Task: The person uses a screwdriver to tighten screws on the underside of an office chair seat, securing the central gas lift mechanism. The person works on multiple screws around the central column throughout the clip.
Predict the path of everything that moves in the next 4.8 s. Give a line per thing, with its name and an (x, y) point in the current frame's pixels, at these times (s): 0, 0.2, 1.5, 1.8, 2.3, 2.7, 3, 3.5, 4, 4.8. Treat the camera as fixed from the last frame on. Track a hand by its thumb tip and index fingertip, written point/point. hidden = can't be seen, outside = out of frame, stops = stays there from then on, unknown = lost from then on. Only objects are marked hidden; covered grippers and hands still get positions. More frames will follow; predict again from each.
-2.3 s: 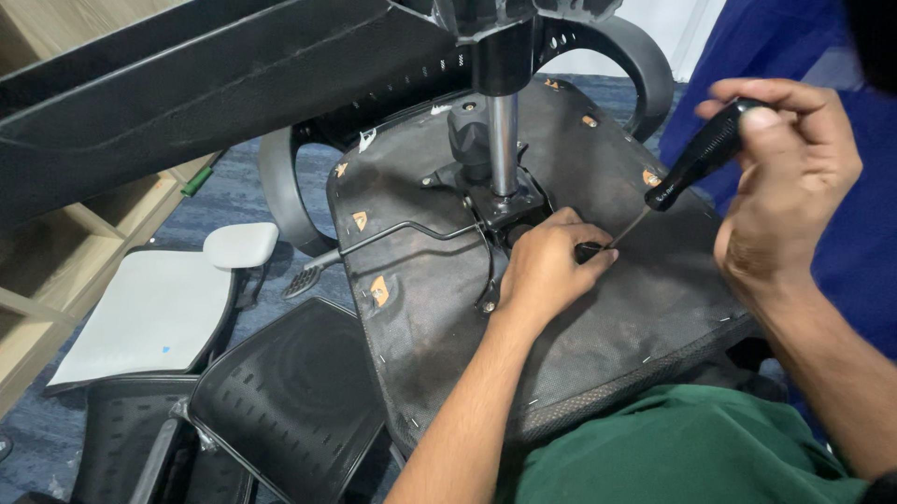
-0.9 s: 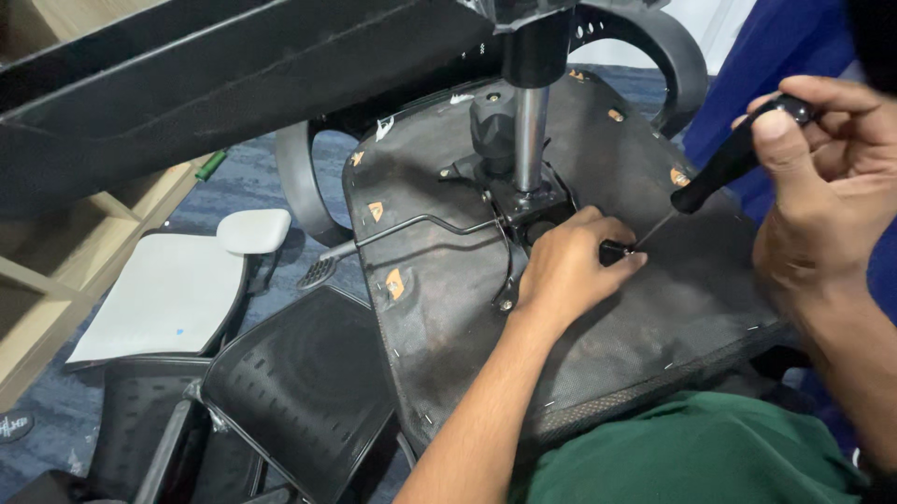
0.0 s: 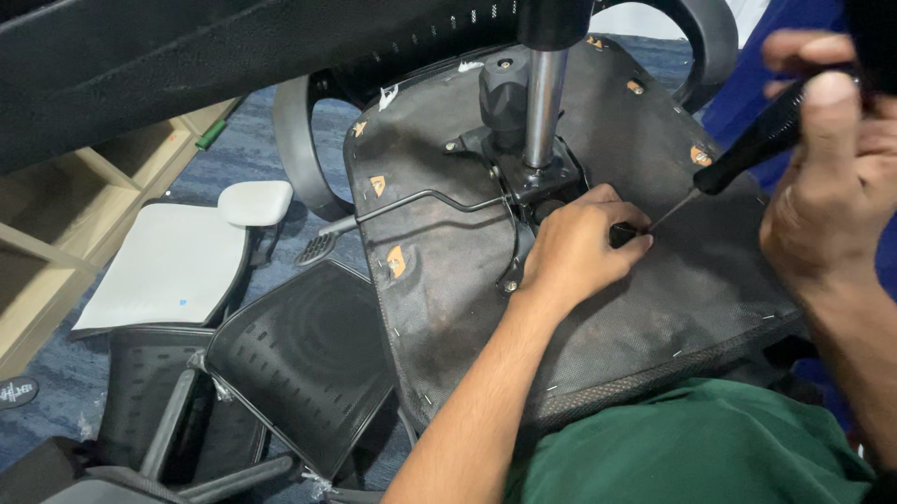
black-handled screwdriver: (739, 157) (740, 159) (723, 153) (719, 158) (718, 161) (718, 159) (717, 163) stops
right hand: (812, 88)/(807, 82) (811, 78)/(789, 88) (794, 92)/(768, 74) (788, 94)/(760, 86) (780, 104)/(740, 120) (793, 91)/(740, 101) (824, 87)/(758, 114) (820, 110)/(751, 129) (822, 95)/(756, 119) (792, 114)/(760, 121)

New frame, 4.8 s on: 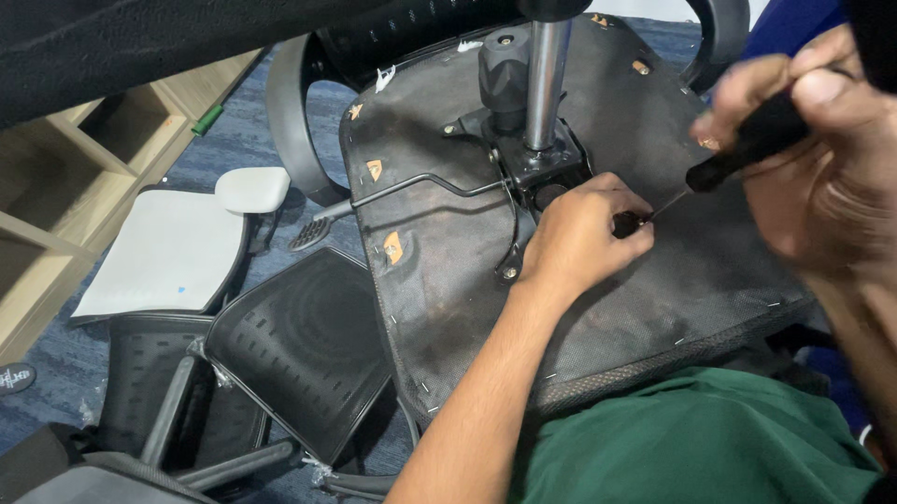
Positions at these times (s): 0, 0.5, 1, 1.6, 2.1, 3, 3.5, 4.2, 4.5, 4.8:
black-handled screwdriver: (732, 157) (752, 158) (736, 155) (741, 154) (742, 158) (738, 159) (749, 153) (747, 141) (751, 149) (736, 149)
right hand: (819, 98)/(783, 106) (862, 83)/(821, 102) (865, 84)/(801, 95) (878, 69)/(791, 102) (871, 67)/(791, 110) (869, 81)/(772, 101) (859, 73)/(784, 98) (888, 37)/(774, 59) (812, 67)/(806, 56) (840, 75)/(774, 88)

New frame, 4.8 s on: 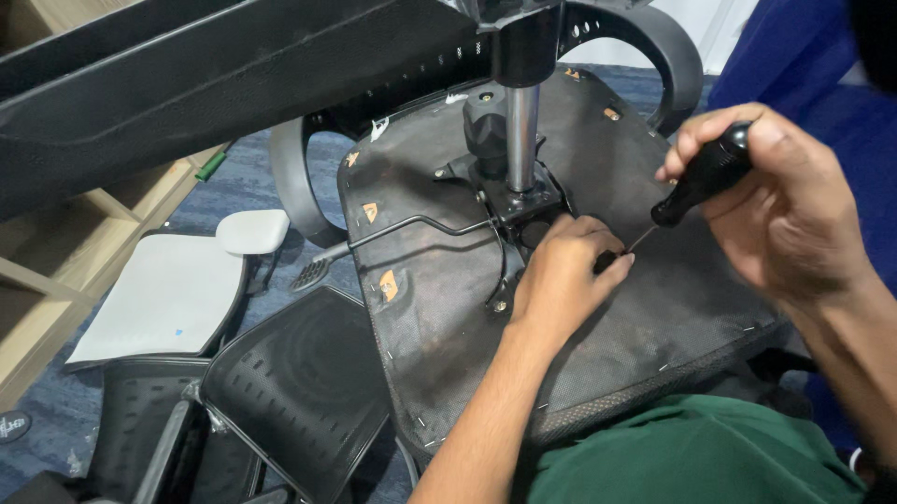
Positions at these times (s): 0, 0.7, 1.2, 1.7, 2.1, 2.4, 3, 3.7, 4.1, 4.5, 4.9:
black-handled screwdriver: (684, 195) (682, 195) (671, 194) (670, 198) (672, 193) (664, 197) (657, 199) (672, 190) (653, 191) (664, 184) (668, 197)
left hand: (628, 263)/(620, 252) (627, 262)/(618, 250) (627, 259)/(620, 241) (624, 258)/(629, 232) (623, 260)/(626, 234) (621, 259)/(623, 236) (624, 262)/(620, 242) (632, 262)/(622, 247) (625, 258)/(618, 243) stops
right hand: (760, 133)/(711, 142) (758, 124)/(685, 126) (730, 143)/(665, 139) (730, 154)/(673, 152) (766, 135)/(695, 120) (737, 147)/(716, 125) (688, 149)/(689, 135) (715, 140)/(714, 125) (676, 155)/(683, 131) (673, 146)/(694, 117) (675, 177)/(701, 152)

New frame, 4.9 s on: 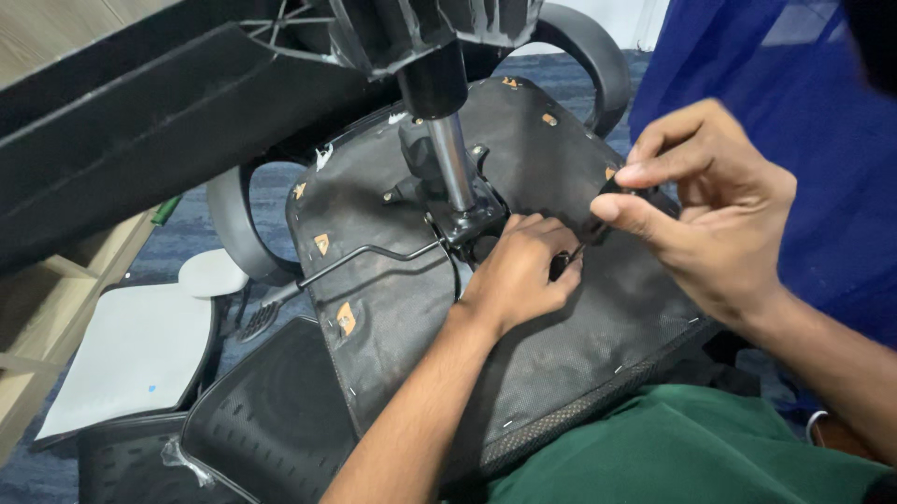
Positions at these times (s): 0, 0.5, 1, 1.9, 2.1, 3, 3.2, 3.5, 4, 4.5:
black-handled screwdriver: (600, 220) (607, 222) (622, 230) (610, 225) (607, 225) (628, 208) (630, 207) (636, 204) (615, 206) (595, 213)
left hand: (577, 267)/(573, 256) (580, 262)/(575, 253) (579, 264)/(568, 256) (578, 266)/(578, 252) (579, 266)/(587, 242) (586, 267)/(586, 246) (584, 266)/(588, 246) (584, 264)/(585, 244) (575, 267)/(583, 247) (579, 271)/(586, 254)
right hand: (604, 200)/(622, 176) (610, 198)/(638, 179) (639, 199)/(675, 188) (623, 201)/(653, 176) (627, 197)/(648, 173) (686, 180)/(680, 167) (666, 155)/(690, 137) (685, 157)/(695, 139) (643, 180)/(655, 154) (591, 197)/(618, 165)

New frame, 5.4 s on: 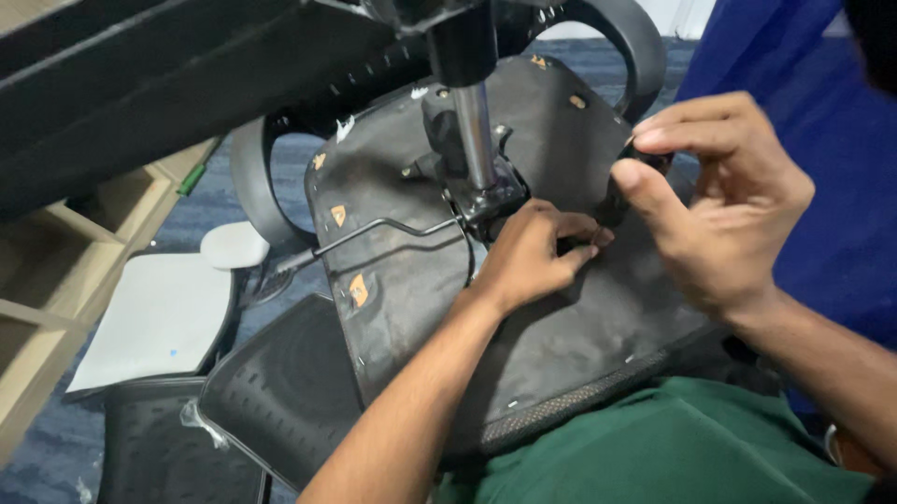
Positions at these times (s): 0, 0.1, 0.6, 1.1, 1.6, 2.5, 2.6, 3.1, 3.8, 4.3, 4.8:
black-handled screwdriver: (618, 196) (620, 198) (612, 206) (625, 211) (628, 198) (642, 193) (634, 195) (620, 199) (577, 219) (583, 219) (622, 230)
right hand: (630, 163)/(651, 141) (651, 175)/(656, 153) (622, 176)/(647, 145) (641, 173)/(679, 153) (663, 165)/(680, 141) (699, 165)/(699, 151) (667, 168)/(685, 142) (641, 169)/(673, 147) (595, 199)/(615, 172) (614, 180)/(623, 159) (670, 190)/(701, 182)

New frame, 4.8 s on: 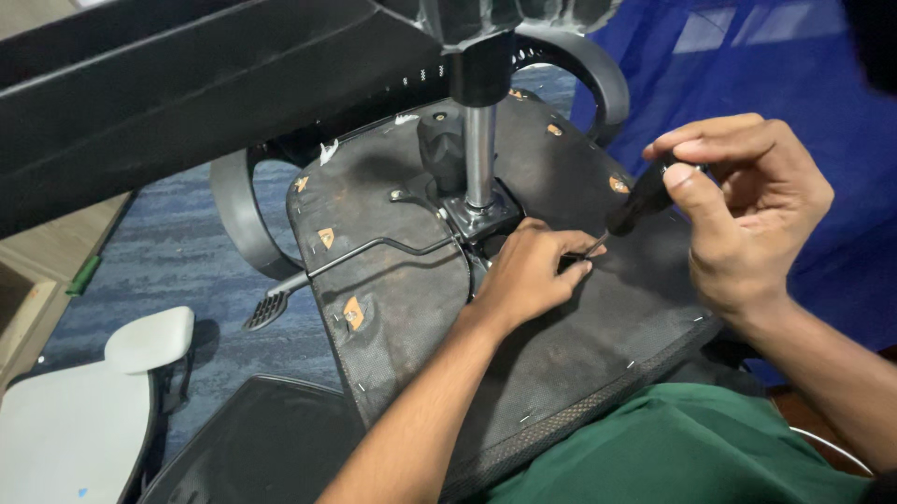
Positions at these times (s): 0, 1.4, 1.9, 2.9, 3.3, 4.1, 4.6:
right hand: (669, 167)/(693, 157) (643, 184)/(668, 166) (657, 176)/(678, 163) (671, 164)/(692, 153) (655, 170)/(691, 155) (667, 178)/(691, 162) (662, 165)/(679, 158)

